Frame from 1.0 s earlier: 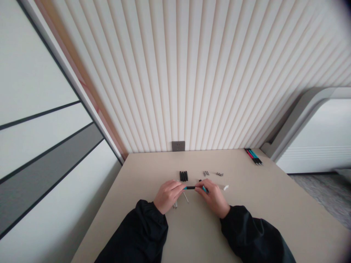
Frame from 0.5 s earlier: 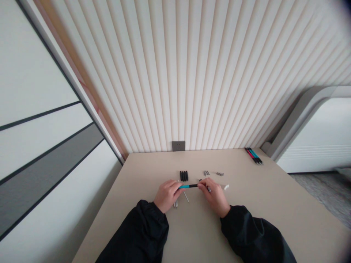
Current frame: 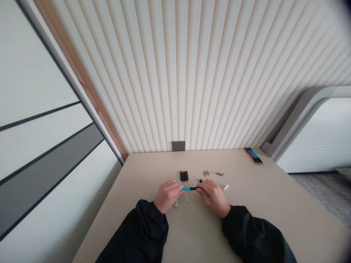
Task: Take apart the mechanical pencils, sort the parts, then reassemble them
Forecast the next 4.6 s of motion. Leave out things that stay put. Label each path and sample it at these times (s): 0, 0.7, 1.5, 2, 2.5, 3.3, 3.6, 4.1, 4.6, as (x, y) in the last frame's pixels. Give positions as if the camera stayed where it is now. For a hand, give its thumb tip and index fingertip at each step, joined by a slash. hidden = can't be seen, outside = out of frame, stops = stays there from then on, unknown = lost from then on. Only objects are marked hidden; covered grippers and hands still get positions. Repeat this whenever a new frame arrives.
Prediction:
blue mechanical pencil with black grip: (189, 188) (187, 186) (189, 188) (188, 188) (191, 186) (205, 173) (201, 167) (198, 168) (196, 168)
right hand: (198, 189)/(196, 190) (200, 186)/(197, 186) (200, 185)/(203, 197) (200, 188)/(199, 193) (204, 180)/(204, 174) (210, 155)/(209, 170) (207, 148)/(207, 163) (200, 152)/(200, 164) (199, 150)/(196, 163)

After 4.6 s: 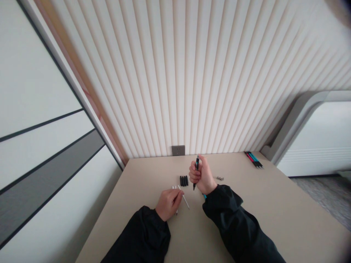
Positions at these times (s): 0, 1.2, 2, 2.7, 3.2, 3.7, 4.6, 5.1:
blue mechanical pencil with black grip: (196, 173) (250, 167) (250, 165) (250, 161) stops
left hand: (183, 193)/(184, 196) (183, 194)/(182, 201) (183, 194)/(183, 200) (183, 193)/(181, 201) (184, 193)/(181, 201) (183, 193)/(182, 201) (176, 187)/(177, 193) (178, 189)/(177, 198)
right hand: (198, 155)/(195, 168) (252, 170)/(249, 164) (253, 170)/(250, 163) (255, 168)/(253, 166) (255, 163)/(252, 164) (255, 164)/(252, 164) (201, 181)/(196, 177) (189, 190)/(185, 186)

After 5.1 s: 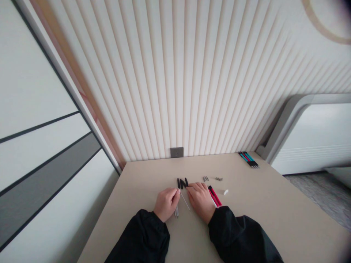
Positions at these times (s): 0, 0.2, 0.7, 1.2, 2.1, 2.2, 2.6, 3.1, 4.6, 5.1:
black pencil grip section: (179, 183) (179, 183) (180, 185) (181, 184) (181, 188) (181, 188) (181, 187) (180, 185) (184, 190) (185, 190)
left hand: (179, 191)/(177, 200) (179, 191)/(179, 199) (184, 194)/(189, 186) (185, 193)/(189, 185) (182, 190)/(184, 188) (183, 191)/(184, 188) (182, 190)/(184, 188) (180, 188)/(180, 183) (185, 193)/(188, 189) (185, 193)/(188, 189)
right hand: (189, 192)/(186, 189) (190, 188)/(187, 186) (191, 187)/(190, 188) (191, 186)/(188, 186) (192, 186)/(190, 185) (199, 181)/(197, 181) (203, 181)/(202, 183) (205, 180)/(204, 182) (194, 189)/(191, 184) (194, 191)/(190, 183)

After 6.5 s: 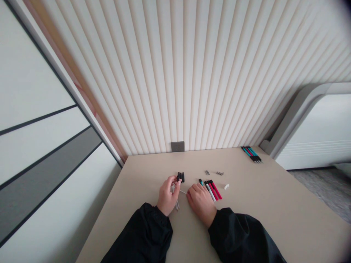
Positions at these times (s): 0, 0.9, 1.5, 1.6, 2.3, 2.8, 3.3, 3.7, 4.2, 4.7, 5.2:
black pencil grip section: (179, 180) (186, 188) (187, 188) (187, 188) (186, 187) (185, 185) (184, 186) (185, 187) (185, 189) (180, 179) (182, 181)
thin white inner tube: (183, 193) (201, 172) (198, 174) (197, 175) (198, 178) (193, 180) (191, 183) (191, 184) (184, 181) (176, 179) (174, 179)
left hand: (179, 183)/(179, 180) (187, 191)/(188, 187) (187, 191)/(189, 188) (187, 191)/(189, 188) (187, 191)/(188, 187) (186, 189)/(188, 185) (185, 189)/(188, 185) (186, 190)/(188, 186) (188, 191)/(190, 188) (179, 182)/(181, 182) (179, 182)/(179, 180)
right hand: (190, 192)/(190, 196) (200, 175)/(198, 175) (197, 178)/(195, 178) (196, 178)/(194, 179) (196, 180)/(193, 181) (198, 177)/(195, 177) (195, 181)/(194, 184) (195, 182)/(194, 185) (192, 185)/(190, 186) (219, 171)/(215, 170) (218, 170)/(217, 172)

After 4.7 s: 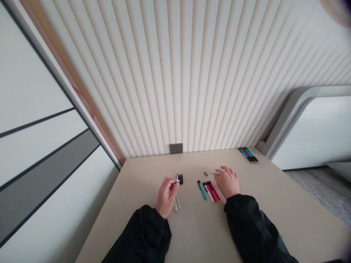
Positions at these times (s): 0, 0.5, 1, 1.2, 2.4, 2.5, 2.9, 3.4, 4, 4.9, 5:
black pencil grip section: (178, 181) (181, 183) (184, 186) stops
thin white inner tube: (174, 180) (172, 181) (174, 187) (174, 187) (175, 186) (175, 186) (176, 188) stops
left hand: (178, 184)/(180, 184) (177, 184)/(177, 182) (180, 187)/(179, 186) (181, 188)/(179, 187) (181, 187)/(182, 185) (181, 187)/(182, 185) (181, 188)/(183, 185) stops
right hand: (217, 172)/(213, 171) (216, 171)/(215, 173) (192, 184)/(190, 185) (192, 184)/(190, 185) (197, 181)/(196, 182) (196, 182)/(195, 182) (193, 184)/(192, 185) (193, 184)/(192, 188) (192, 187)/(191, 191) (193, 186)/(191, 189) (193, 188)/(191, 183)

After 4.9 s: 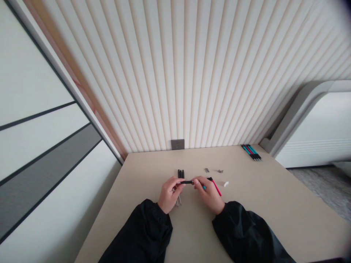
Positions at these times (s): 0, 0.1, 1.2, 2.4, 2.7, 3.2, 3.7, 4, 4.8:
black pencil grip section: (186, 182) (186, 181) (187, 182) (185, 187) (186, 187) (185, 191) stops
thin white inner tube: (178, 183) (178, 183) hidden (179, 178) (178, 178) (184, 178) (186, 179) (192, 182) hidden
teal pencil barrel with black end: (205, 188) (205, 188) (205, 188) (205, 188) (202, 185) (200, 182) (203, 177) (205, 172) (196, 182)
small metal cone tip: (193, 182) (194, 181) (193, 182) (190, 190) (189, 192) (186, 198) (186, 198) hidden hidden
left hand: (184, 185)/(186, 182) (184, 184)/(185, 181) (184, 185)/(186, 182) (186, 185)/(170, 169) (184, 184)/(180, 174) (187, 186)/(187, 183) (189, 187)/(189, 185) (190, 190)/(192, 187) (192, 193)/(192, 189)
right hand: (194, 182)/(192, 184) (194, 183)/(192, 179) (194, 182)/(193, 186) (189, 190)/(185, 189) (195, 184)/(193, 184) (200, 182)/(198, 180) (200, 176)/(198, 174) (209, 170)/(207, 169) (198, 180)/(198, 177)

